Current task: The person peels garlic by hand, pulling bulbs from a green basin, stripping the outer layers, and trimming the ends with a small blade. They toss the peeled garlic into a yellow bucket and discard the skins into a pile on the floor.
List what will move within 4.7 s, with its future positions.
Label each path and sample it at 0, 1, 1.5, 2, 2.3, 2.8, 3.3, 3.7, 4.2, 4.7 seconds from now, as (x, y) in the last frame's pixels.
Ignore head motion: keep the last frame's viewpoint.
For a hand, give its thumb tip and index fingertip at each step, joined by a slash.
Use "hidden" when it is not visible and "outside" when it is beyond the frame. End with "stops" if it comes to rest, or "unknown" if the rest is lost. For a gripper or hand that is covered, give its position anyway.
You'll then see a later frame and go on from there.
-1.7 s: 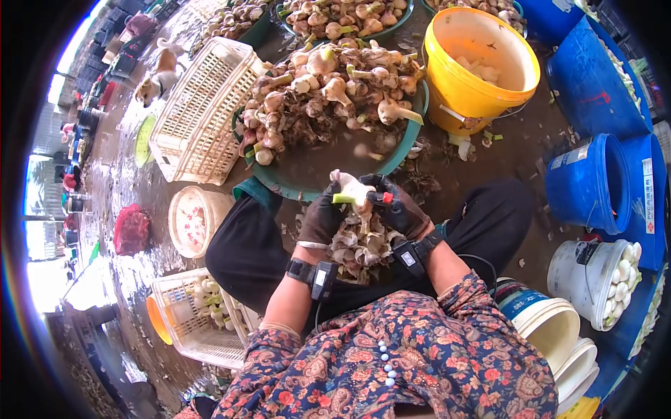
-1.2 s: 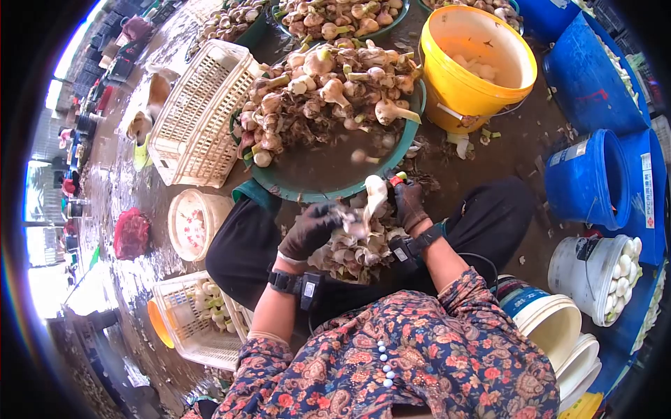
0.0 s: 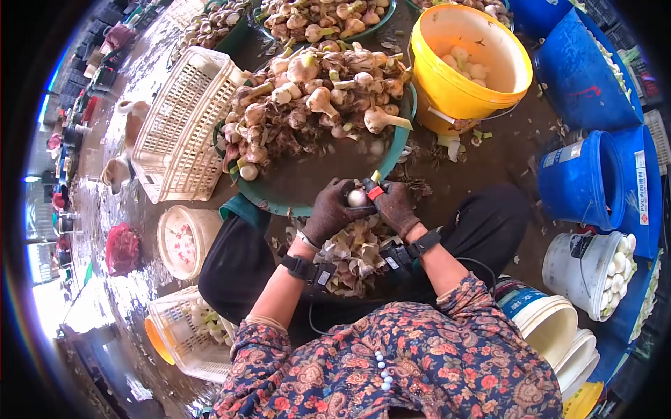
small knife with red band: (373, 191) (369, 230) (392, 191) (391, 193) (402, 187) (425, 168) (348, 105) (455, 91) (430, 108) (372, 204)
yellow bucket: (469, 65) (469, 65) (469, 65) (469, 65) (469, 65) (469, 65) (469, 65) (469, 66) (476, 78) (474, 82)
small garlic bulb: (358, 197) (350, 211) (370, 196) (371, 195) (383, 206) (405, 181) hidden hidden hidden hidden
large garlic bulb with stalk: (377, 120) (377, 120) (377, 120) (377, 120) (377, 120) (368, 119) (332, 208) (357, 212) (358, 229) (363, 291)
left hand: (370, 208)/(361, 184) (339, 215)/(341, 196) (350, 267)/(349, 259) (364, 206)/(352, 205) (366, 169)/(349, 152) (367, 150)/(371, 146) (336, 208)/(329, 188) (352, 221)/(347, 197) (353, 213)/(351, 192) (371, 234)/(357, 203)
right hand: (367, 183)/(369, 192) (359, 226)/(349, 199) (385, 181)/(370, 192) (385, 187)/(371, 191) (396, 181)/(382, 187) (418, 164)/(407, 168) (350, 90)/(373, 71) (450, 89)/(468, 92) (421, 102)/(448, 96) (369, 203)/(376, 205)

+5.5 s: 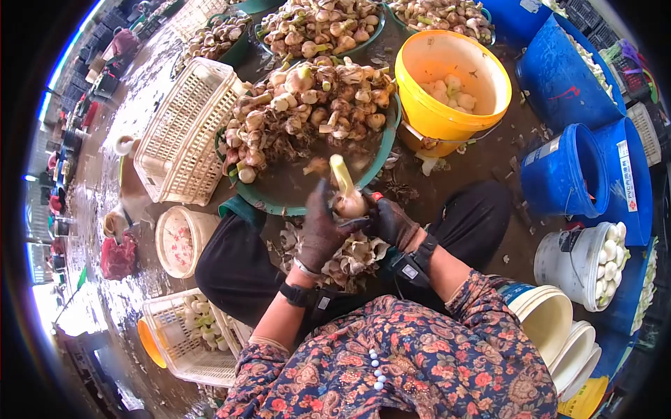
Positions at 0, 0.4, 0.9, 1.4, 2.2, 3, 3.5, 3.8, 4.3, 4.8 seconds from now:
small knife with red band: (374, 197) (363, 188) (375, 186) (374, 203) (370, 225) (373, 191) (396, 180) (383, 184) (414, 156) (375, 174)
large garlic bulb with stalk: (350, 202) (346, 210) (357, 204) (355, 214) (346, 219) (346, 211) (374, 183) (356, 189) (388, 145) hidden
left hand: (358, 218)/(324, 179) (356, 216)/(348, 201) (344, 216)/(342, 196) (337, 205)/(337, 204) (333, 214)/(338, 215) (314, 214)/(321, 211) (281, 228)/(291, 218) (358, 205)/(345, 204) (332, 218)/(321, 215) (358, 185)/(353, 172)
right hand: (362, 201)/(351, 202) (353, 186)/(347, 194) (359, 206)/(347, 202) (357, 198)/(343, 201) (350, 226)/(338, 197) (359, 196)/(352, 196) (389, 174)/(373, 179) (378, 179)/(362, 184) (416, 142)/(385, 141) (367, 167)/(372, 177)

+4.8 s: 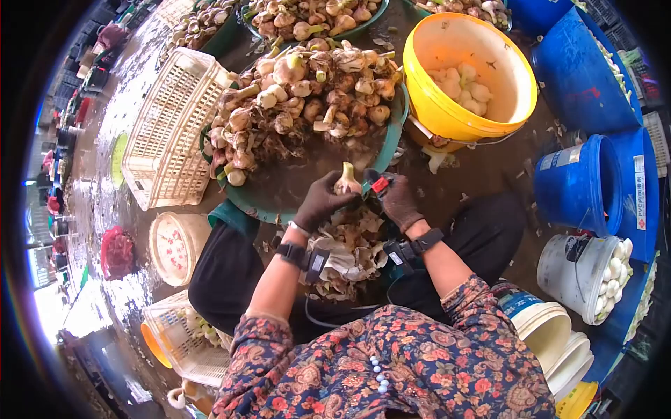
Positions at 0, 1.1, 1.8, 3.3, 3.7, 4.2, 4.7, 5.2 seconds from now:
small knife with red band: (379, 184) (358, 220) (381, 195) (355, 216) (368, 203) (360, 228) (374, 196) (369, 200)
small garlic bulb: (347, 185) (343, 229) (359, 207) hidden hidden hidden hidden hidden
garlic bulb: (313, 172) (313, 172) (313, 172) (337, 224) (341, 213) (343, 223) (350, 210) (353, 222)
left hand: (359, 197)/(352, 180) (334, 223)/(336, 216) (306, 235)/(299, 224) (353, 238)/(339, 210) (345, 231)/(337, 203) (330, 219)/(333, 212) (310, 232)/(314, 219) (338, 228)/(334, 222)
right hand: (369, 178)/(374, 186) (347, 216)/(337, 220) (368, 190)/(362, 197) (347, 211)/(355, 211) (353, 204)/(344, 211) (342, 232)/(336, 213) (359, 196)/(352, 194) (361, 206)/(348, 198)

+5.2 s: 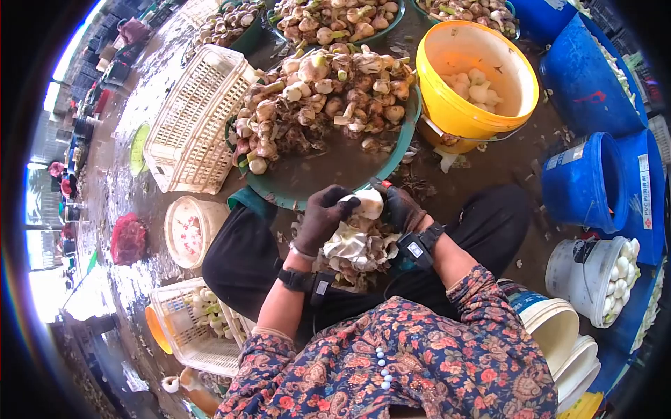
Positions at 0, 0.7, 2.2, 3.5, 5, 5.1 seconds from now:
small knife with red band: (383, 185) (391, 184) (384, 185) (412, 159) (371, 195) (368, 202)
garlic bulb: (367, 203) (369, 178) (373, 205) hidden hidden hidden
left hand: (353, 203)/(350, 200) (365, 194)/(356, 186) (369, 212)/(361, 193) (384, 150)/(379, 137) (358, 207)/(350, 190) (354, 208)/(353, 202)
right hand: (376, 191)/(364, 183) (383, 180)/(367, 180) (363, 218)/(358, 197) (408, 147)/(393, 158) (361, 200)/(357, 197) (360, 199)/(356, 200)

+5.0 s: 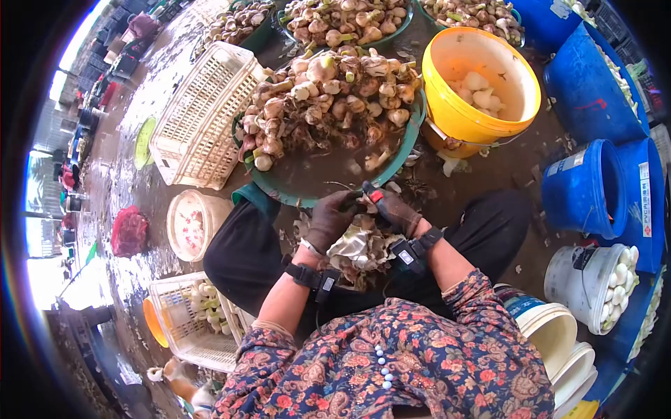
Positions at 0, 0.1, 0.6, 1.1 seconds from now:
small knife with red band: (374, 195) (371, 200) (365, 220) (397, 173)
small garlic bulb: (360, 202) (358, 204) (350, 202) (374, 183)
left hand: (361, 205)/(354, 188) (357, 205)/(357, 200) (340, 211)/(338, 188) (356, 271)/(357, 258)
right hand: (364, 198)/(360, 196) (363, 197)/(359, 198) (356, 216)/(344, 192) (390, 167)/(378, 176)

